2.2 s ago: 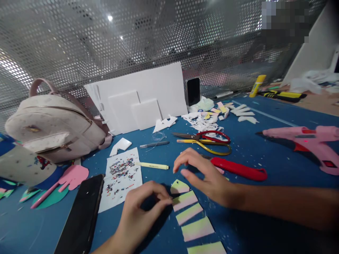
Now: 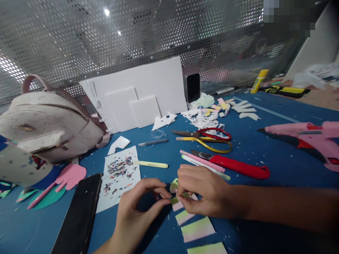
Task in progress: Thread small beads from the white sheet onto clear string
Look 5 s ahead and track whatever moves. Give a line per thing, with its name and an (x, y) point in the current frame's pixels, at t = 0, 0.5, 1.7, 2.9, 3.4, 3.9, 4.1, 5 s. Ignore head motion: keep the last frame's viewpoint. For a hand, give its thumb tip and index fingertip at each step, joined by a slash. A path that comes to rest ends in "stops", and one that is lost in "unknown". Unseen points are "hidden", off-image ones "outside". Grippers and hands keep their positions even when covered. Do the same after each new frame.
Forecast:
clear string: (174, 197) (175, 197) (174, 202) (174, 195) (182, 169) (172, 196) (173, 198) (170, 193)
left hand: (167, 197)/(166, 188) (168, 198)/(167, 189) (171, 198)/(169, 203) (169, 193)/(175, 200) outside (168, 193)/(173, 202) (169, 196)/(174, 205) (103, 188)/(104, 191)
right hand: (182, 192)/(185, 202) (183, 190)/(186, 203) (175, 196)/(176, 202) (174, 190)/(174, 192) (177, 161)/(179, 161) (175, 201)/(172, 196) (174, 199)/(176, 199) (172, 190)/(175, 194)

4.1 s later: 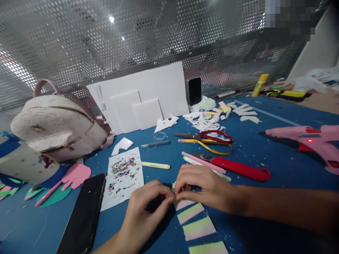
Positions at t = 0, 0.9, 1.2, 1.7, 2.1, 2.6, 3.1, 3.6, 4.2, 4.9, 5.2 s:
clear string: (175, 198) (173, 192) (173, 192) (172, 192) (173, 190) (174, 189) (175, 178) (175, 182) (175, 189) stops
small bead: hidden hidden hidden hidden hidden hidden (170, 196) (167, 190) stops
left hand: (171, 195)/(176, 204) (107, 187)/(108, 190) (107, 184)/(109, 186) (112, 181)/(113, 185) (113, 172)/(115, 173) (171, 193)/(172, 195) (168, 193)/(169, 197) (164, 189)/(166, 194) stops
right hand: (176, 198)/(177, 198) (174, 189)/(177, 194) (174, 189)/(177, 195) (174, 190)/(177, 195) (174, 188)/(177, 191) (176, 185)/(178, 187) (177, 173)/(181, 178) (180, 177)/(182, 180) (182, 188)/(184, 190) stops

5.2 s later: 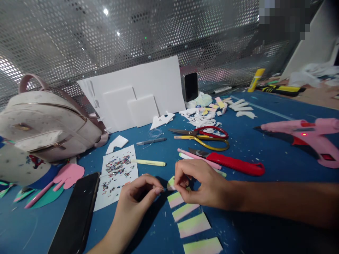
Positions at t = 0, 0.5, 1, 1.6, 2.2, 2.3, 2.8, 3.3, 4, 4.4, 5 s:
clear string: (170, 187) (169, 188) (169, 189) (169, 194) (170, 176) (171, 171) (175, 157) (176, 160) (176, 159) (174, 158) (171, 159)
left hand: (161, 185)/(163, 192) (160, 185)/(162, 192) (160, 186)/(162, 192) (164, 190)/(165, 196) (171, 213)/(171, 219) (179, 237)/(182, 238) (167, 201)/(170, 209) (162, 192)/(164, 200) (161, 194)/(164, 202) (162, 193)/(166, 200) (166, 199)/(174, 200)
right hand: (177, 186)/(180, 188) (177, 186)/(179, 188) (177, 187)/(179, 189) (175, 192)/(177, 195) (172, 172)/(173, 175) (175, 163)/(175, 166) (182, 148)/(180, 149) (211, 166)/(217, 174) (213, 165)/(217, 172) (195, 179)/(197, 184) (170, 202)/(169, 199)

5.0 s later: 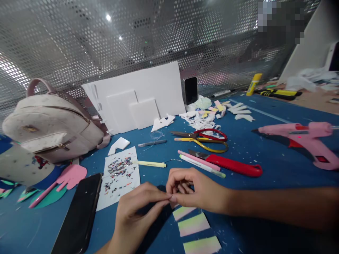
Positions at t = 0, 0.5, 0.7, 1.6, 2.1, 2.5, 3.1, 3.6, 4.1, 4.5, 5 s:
left hand: (166, 199)/(174, 199) (164, 199)/(173, 202) (160, 196)/(166, 199) (160, 188)/(163, 190) (165, 187)/(164, 192) (161, 182)/(160, 189) (165, 185)/(166, 192) (167, 176)/(170, 181) (163, 178)/(166, 180) (164, 180)/(166, 183) (164, 179)/(166, 182)
right hand: (170, 201)/(170, 199) (169, 199)/(168, 199) (169, 194)/(165, 197) (171, 186)/(166, 197) (173, 180)/(163, 195) (173, 186)/(155, 186) (170, 199)/(162, 177) (171, 181)/(170, 180) (173, 176)/(175, 178) (175, 179)/(176, 181) (175, 179)/(177, 180)

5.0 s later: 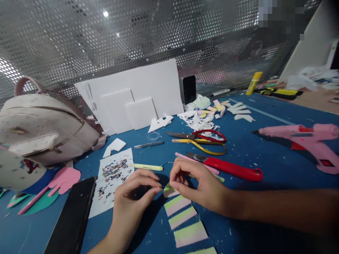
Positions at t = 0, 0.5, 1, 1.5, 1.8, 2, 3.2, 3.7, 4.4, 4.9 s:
clear string: (167, 163) (167, 163) (167, 163) (167, 163) (167, 163) (167, 164) (167, 167) (174, 161) (166, 166) (166, 166)
left hand: (160, 185)/(161, 189) (160, 185)/(161, 190) (160, 184)/(162, 189) (161, 187)/(164, 192) (162, 186)/(164, 194) (162, 183)/(165, 193) (167, 210)/(171, 220) (174, 227)/(181, 240) (168, 205)/(174, 220) (144, 196)/(152, 201)
right hand: (172, 185)/(174, 187) (171, 185)/(173, 186) (171, 183)/(173, 186) (171, 185)/(172, 187) (171, 186)/(172, 188) (170, 185)/(171, 187) (172, 179)/(172, 179) (181, 162)/(175, 162) (169, 190)/(166, 190) (169, 189)/(170, 192)

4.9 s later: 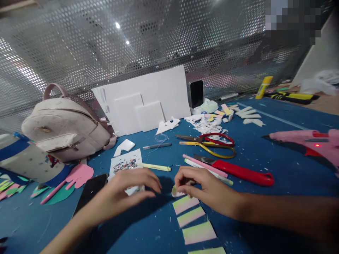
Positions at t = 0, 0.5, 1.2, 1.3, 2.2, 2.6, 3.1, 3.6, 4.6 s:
left hand: (155, 192)/(162, 197) (124, 177)/(129, 180) (124, 177)/(126, 180) (124, 177)/(126, 180) (161, 183)/(160, 184) (157, 184)/(152, 177) (157, 186)/(152, 177) (159, 188)/(155, 182) (158, 185)/(155, 181)

